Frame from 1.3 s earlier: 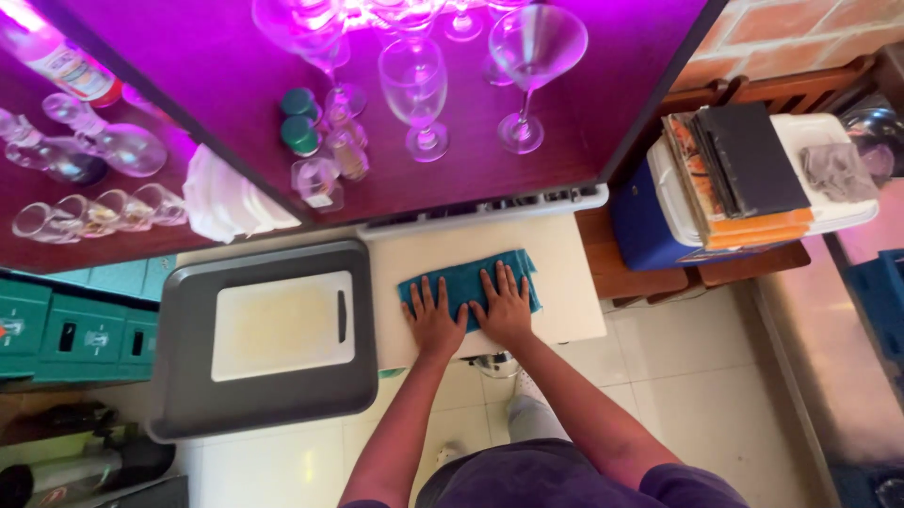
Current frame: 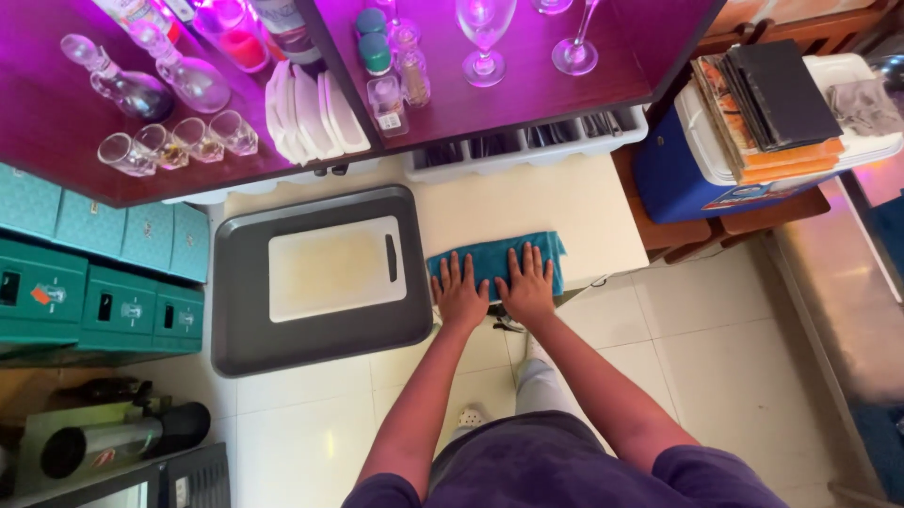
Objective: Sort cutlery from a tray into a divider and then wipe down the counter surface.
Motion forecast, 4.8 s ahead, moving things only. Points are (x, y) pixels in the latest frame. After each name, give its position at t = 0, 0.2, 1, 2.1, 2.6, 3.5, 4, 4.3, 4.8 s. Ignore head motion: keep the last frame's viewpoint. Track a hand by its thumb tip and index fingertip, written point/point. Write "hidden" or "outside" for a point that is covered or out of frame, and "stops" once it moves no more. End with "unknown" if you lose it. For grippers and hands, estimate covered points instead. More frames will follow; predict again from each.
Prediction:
teal cleaning cloth: (494, 267) (495, 257) (589, 210) (515, 223) (584, 210) (504, 272) (532, 224) (573, 227) (531, 277)
left hand: (486, 283)/(467, 254) (486, 270)/(467, 243) (581, 223)/(568, 192) (512, 239)/(490, 211) (579, 230)/(563, 196) (499, 292)/(476, 267) (528, 236)/(506, 213) (569, 244)/(552, 215) (520, 301)/(498, 267)
right hand: (496, 279)/(513, 247) (497, 268)/(510, 237) (593, 218)/(613, 189) (520, 235)/(532, 203) (587, 220)/(606, 188) (505, 286)/(516, 254) (535, 233)/(545, 202) (575, 237)/(589, 207) (531, 290)/(549, 260)

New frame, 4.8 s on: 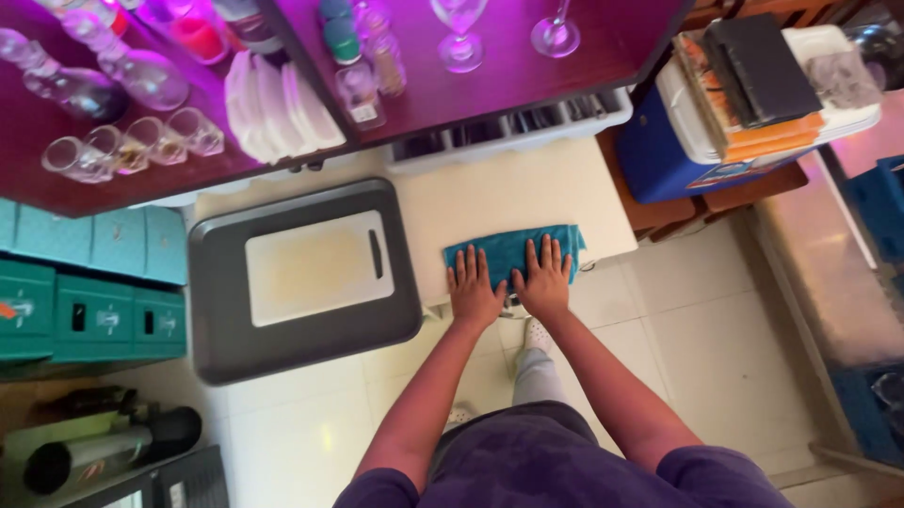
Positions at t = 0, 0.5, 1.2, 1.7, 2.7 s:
teal cleaning cloth: (513, 257) (471, 238) (492, 250) (485, 229) (546, 256)
left hand: (504, 283)/(479, 249) (467, 256)/(438, 232) (485, 270)/(457, 239) (482, 240)/(456, 217) (529, 293)/(522, 259)
right hand: (514, 271)/(531, 238) (471, 250)/(480, 218) (494, 259)/(513, 227) (487, 240)/(499, 208) (549, 261)/(552, 237)

